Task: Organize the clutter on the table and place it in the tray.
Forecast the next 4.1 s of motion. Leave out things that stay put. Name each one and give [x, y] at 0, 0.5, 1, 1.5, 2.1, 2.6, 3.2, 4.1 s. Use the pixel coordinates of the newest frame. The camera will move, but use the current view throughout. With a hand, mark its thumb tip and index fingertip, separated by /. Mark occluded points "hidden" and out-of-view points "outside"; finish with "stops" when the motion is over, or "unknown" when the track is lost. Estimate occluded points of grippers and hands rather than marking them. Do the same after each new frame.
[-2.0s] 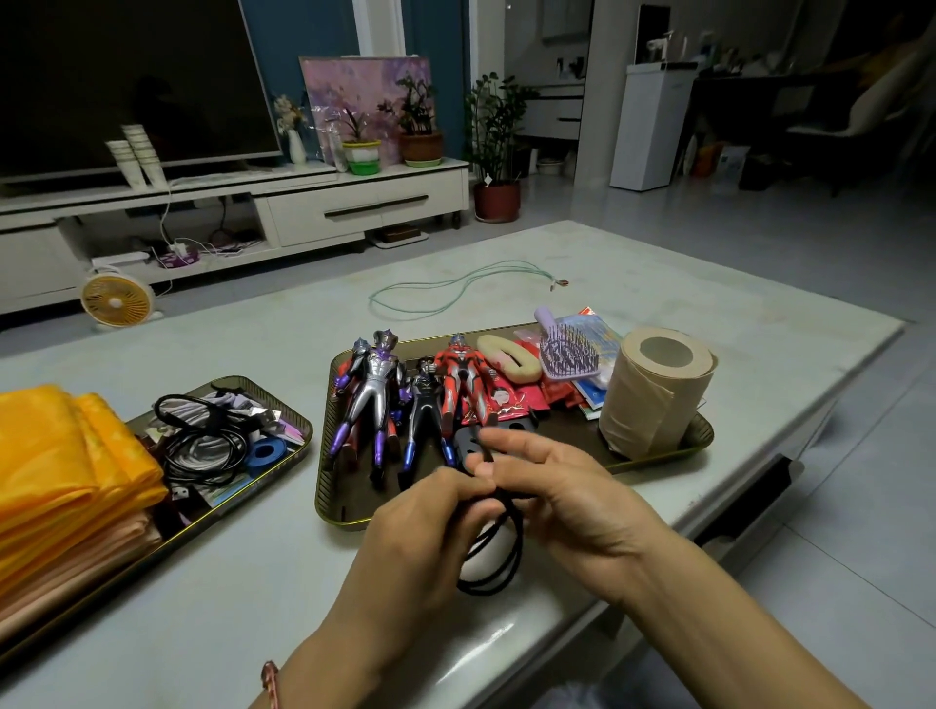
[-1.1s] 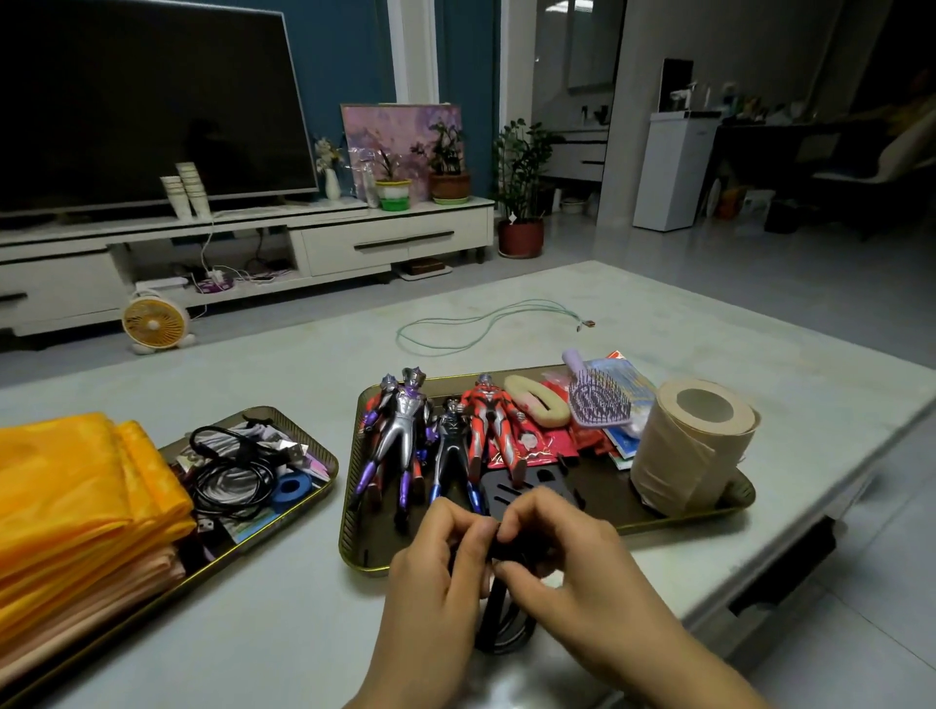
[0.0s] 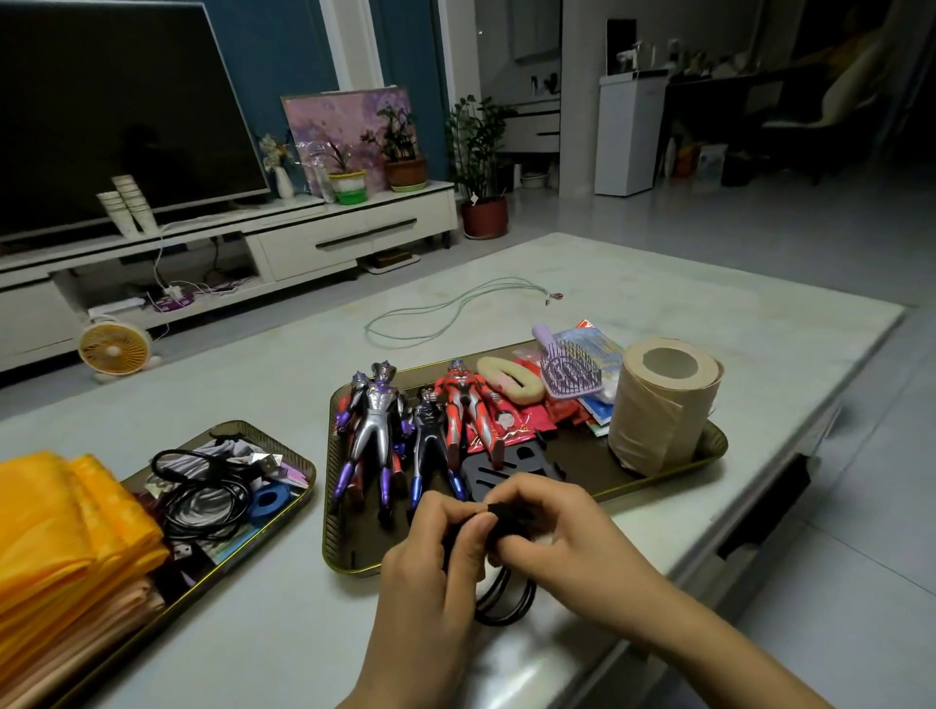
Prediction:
mint green cable: [453, 306] [453, 306] [453, 306] [453, 306] [453, 306] [453, 306] [389, 296] [433, 387]
left hand: [491, 520]/[494, 521] [496, 524]/[500, 534] [480, 510]/[495, 529] [461, 491]/[484, 508] [383, 479]/[400, 470] [297, 351]/[312, 336] [290, 323]/[324, 331] [300, 337]/[346, 352]
right hand: [483, 540]/[477, 532] [504, 525]/[479, 509] [499, 517]/[485, 514] [483, 530]/[472, 519] [551, 440]/[550, 433] [430, 342]/[418, 337] [345, 278]/[344, 264] [457, 336]/[438, 314]

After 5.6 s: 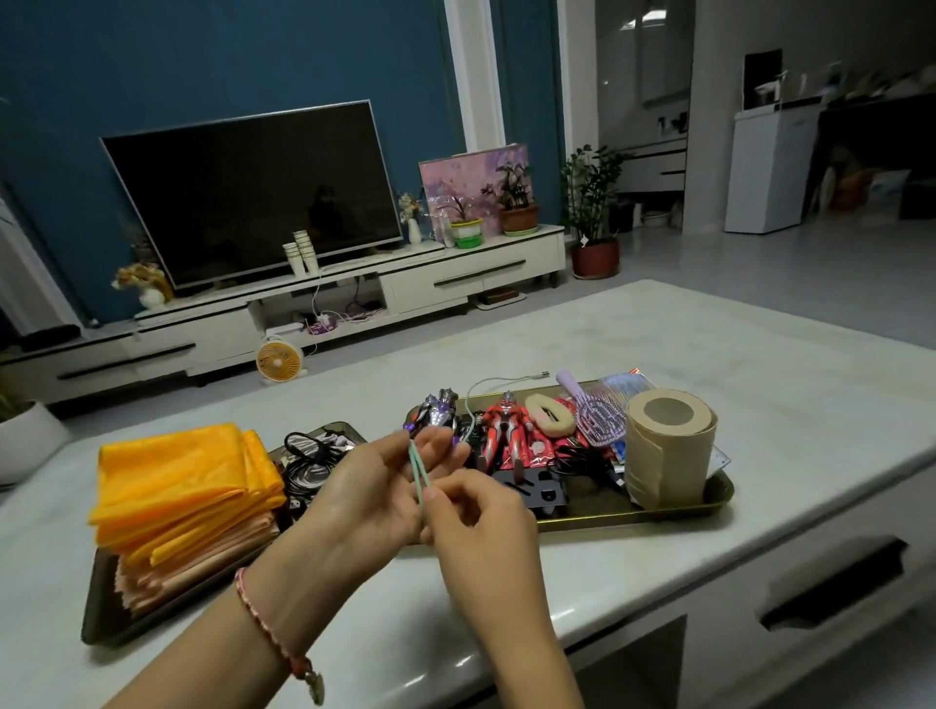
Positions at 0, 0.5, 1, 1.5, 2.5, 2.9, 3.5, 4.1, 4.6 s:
mint green cable: [424, 471] [392, 519] [345, 512] [338, 468] [355, 524] [355, 456] [388, 426] [386, 459] [396, 461]
left hand: [420, 429]/[448, 430] [401, 411]/[408, 403] [343, 479]/[339, 501] [331, 417]/[346, 409] [376, 469]/[403, 498] [335, 410]/[360, 411] [349, 382]/[359, 404] [324, 400]/[329, 421] [364, 405]/[347, 441]
right hand: [426, 484]/[408, 499] [392, 540]/[379, 561] [365, 486]/[381, 506] [355, 483]/[336, 485] [375, 455]/[375, 469] [375, 461]/[369, 460] [453, 435]/[442, 427] [489, 396]/[477, 372] [419, 399]/[410, 439]

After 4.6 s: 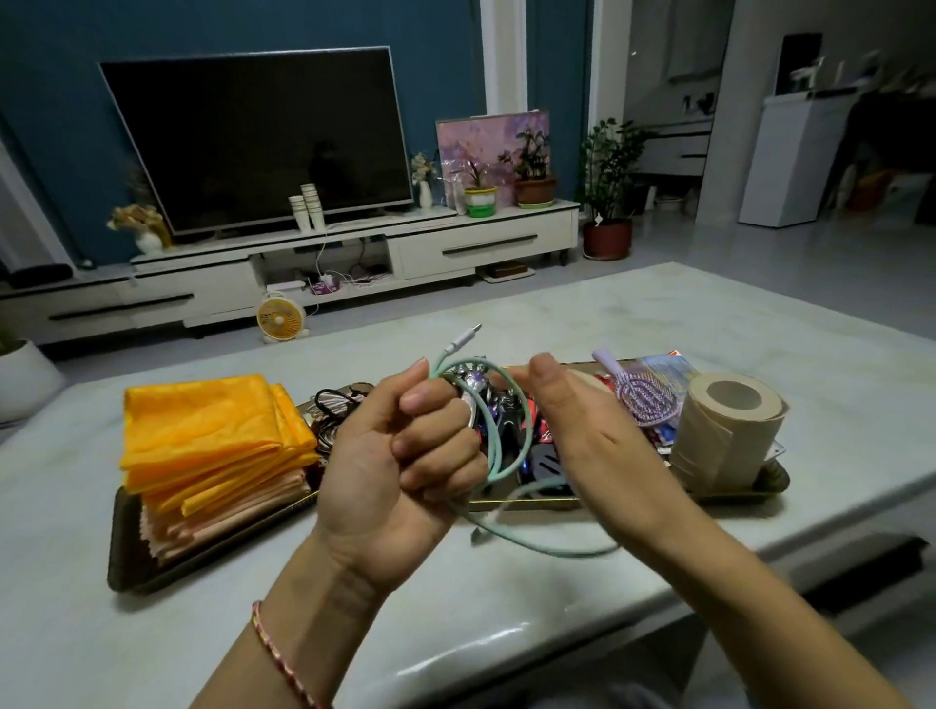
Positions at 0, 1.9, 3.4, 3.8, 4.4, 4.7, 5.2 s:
mint green cable: [483, 427] [496, 486] [508, 489] [598, 566] [589, 553] [558, 533] [532, 482]
left hand: [450, 364]/[442, 401] [462, 413]/[485, 448] [484, 451]/[508, 478] [565, 493]/[553, 563] [608, 497]/[620, 551] [560, 463]/[564, 470] [524, 451]/[541, 467]
right hand: [524, 360]/[486, 404] [491, 504]/[467, 528] [571, 521]/[584, 559] [600, 507]/[566, 520] [597, 479]/[581, 536] [569, 453]/[549, 485] [540, 415]/[541, 447]

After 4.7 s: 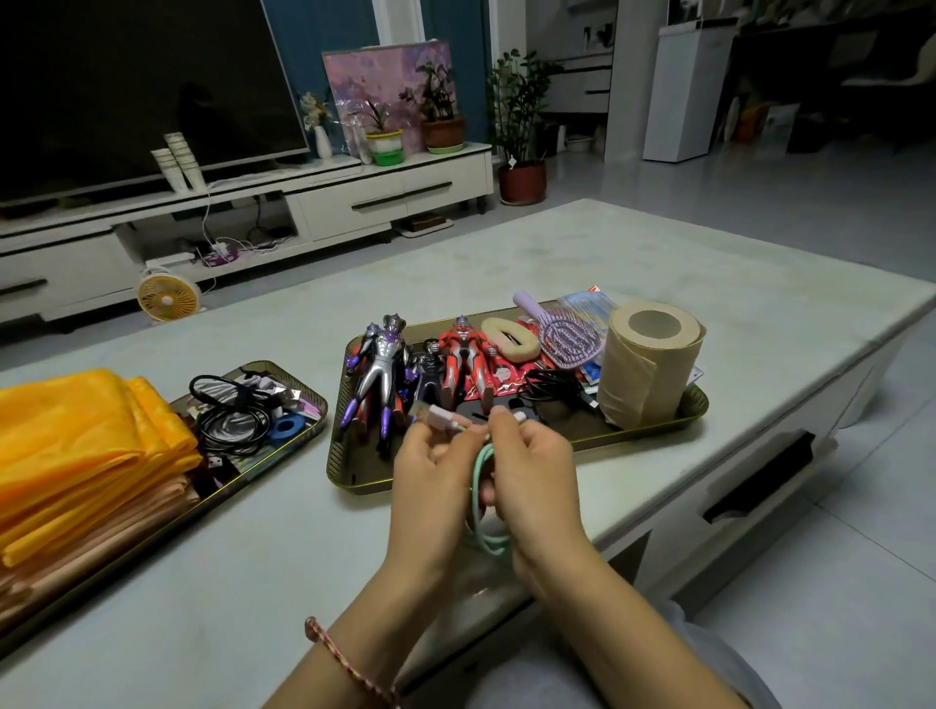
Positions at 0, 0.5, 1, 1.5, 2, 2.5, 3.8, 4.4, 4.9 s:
mint green cable: [486, 497] [454, 446] [437, 446] [420, 438] [441, 437] [442, 450] [311, 344] [304, 306] [361, 298]
black velcro strap: hidden hidden hidden hidden hidden hidden hidden [293, 238] [370, 267]
tray with toys and paper roll: [512, 399] [512, 399] [512, 399] [502, 379] [487, 352] [505, 377] [542, 395] stops
left hand: [480, 421]/[484, 429] [441, 414]/[462, 427] [409, 410]/[433, 429] [383, 406]/[401, 436] [402, 404]/[425, 422] [409, 416]/[428, 437] [284, 340]/[293, 317] [282, 239]/[315, 267] [362, 271]/[381, 299]
right hand: [489, 408]/[471, 447] [455, 371]/[460, 406] [457, 379]/[462, 410] [528, 430]/[536, 438] [496, 382]/[503, 381] [507, 415]/[495, 393] [390, 297]/[391, 294] [294, 246]/[281, 215] [357, 265]/[364, 274]

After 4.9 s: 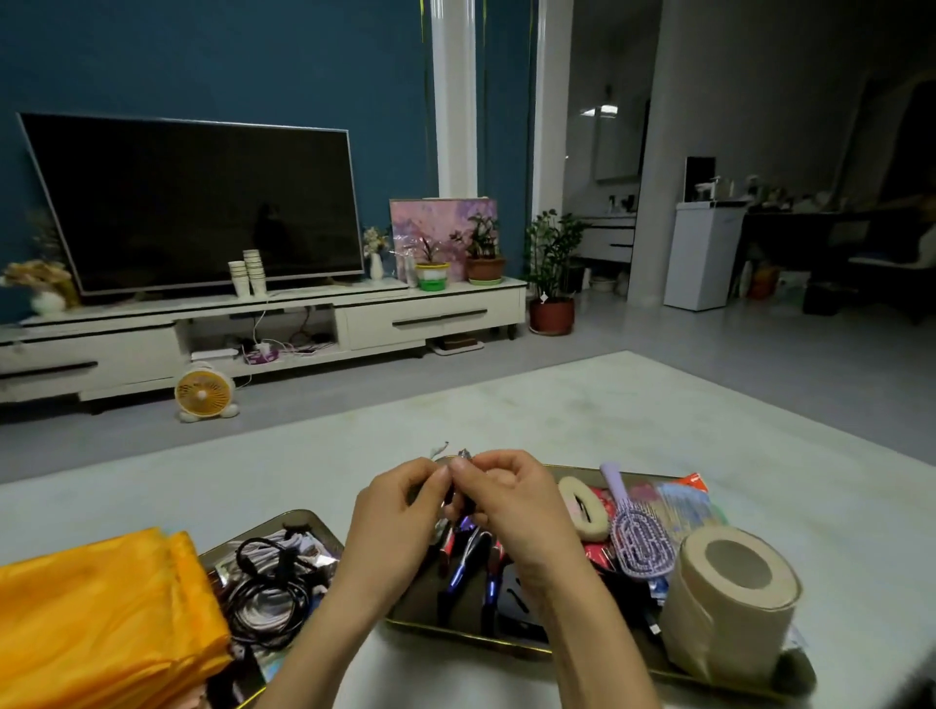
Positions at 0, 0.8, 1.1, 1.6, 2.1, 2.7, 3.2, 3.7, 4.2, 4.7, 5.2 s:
mint green cable: [446, 490] [439, 522] [443, 513] [439, 528] [465, 537] [461, 539] [466, 567] [469, 567] [476, 563] [483, 559] [555, 554]
black velcro strap: [461, 458] [520, 406] [453, 477] [454, 519] [464, 517] [468, 467] [454, 508] [465, 518] [460, 531] [462, 530] hidden
left hand: [450, 459]/[468, 494] [423, 464]/[445, 448] [423, 449]/[437, 437] [428, 453]/[440, 431] [463, 471]/[478, 447] [471, 485]/[482, 452] [452, 490]/[464, 474] [456, 482]/[470, 478] [458, 491]/[454, 487] [467, 496]/[458, 477] [459, 508]/[480, 508]
right hand: [450, 457]/[453, 464] [517, 410]/[505, 428] [457, 470]/[452, 460] [465, 509]/[465, 511] [461, 523]/[463, 523] [472, 488]/[458, 485] [449, 513]/[446, 504] [470, 529]/[469, 510] [469, 524]/[458, 508] [463, 528]/[453, 508] [565, 522]/[559, 533]

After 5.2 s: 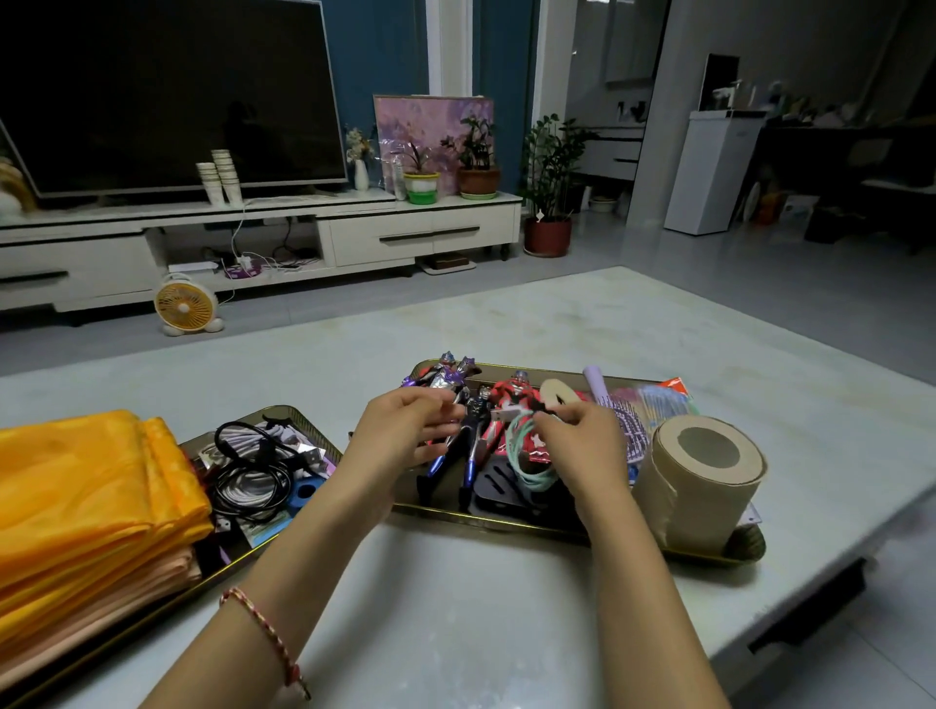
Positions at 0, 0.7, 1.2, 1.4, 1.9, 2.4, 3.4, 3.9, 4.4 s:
mint green cable: [534, 450] [551, 470] stops
tray with yellow cloths and cables: [158, 529] [158, 529] [132, 553] [110, 549] outside outside outside outside outside
left hand: [438, 400]/[458, 399] [256, 602]/[281, 585] outside outside outside outside outside outside outside
right hand: [544, 416]/[538, 427] [435, 433]/[410, 422] [283, 542]/[274, 529] [252, 562]/[263, 569] [93, 529]/[72, 537] [34, 476]/[15, 485] outside [68, 397]/[92, 385] [70, 392]/[53, 398]

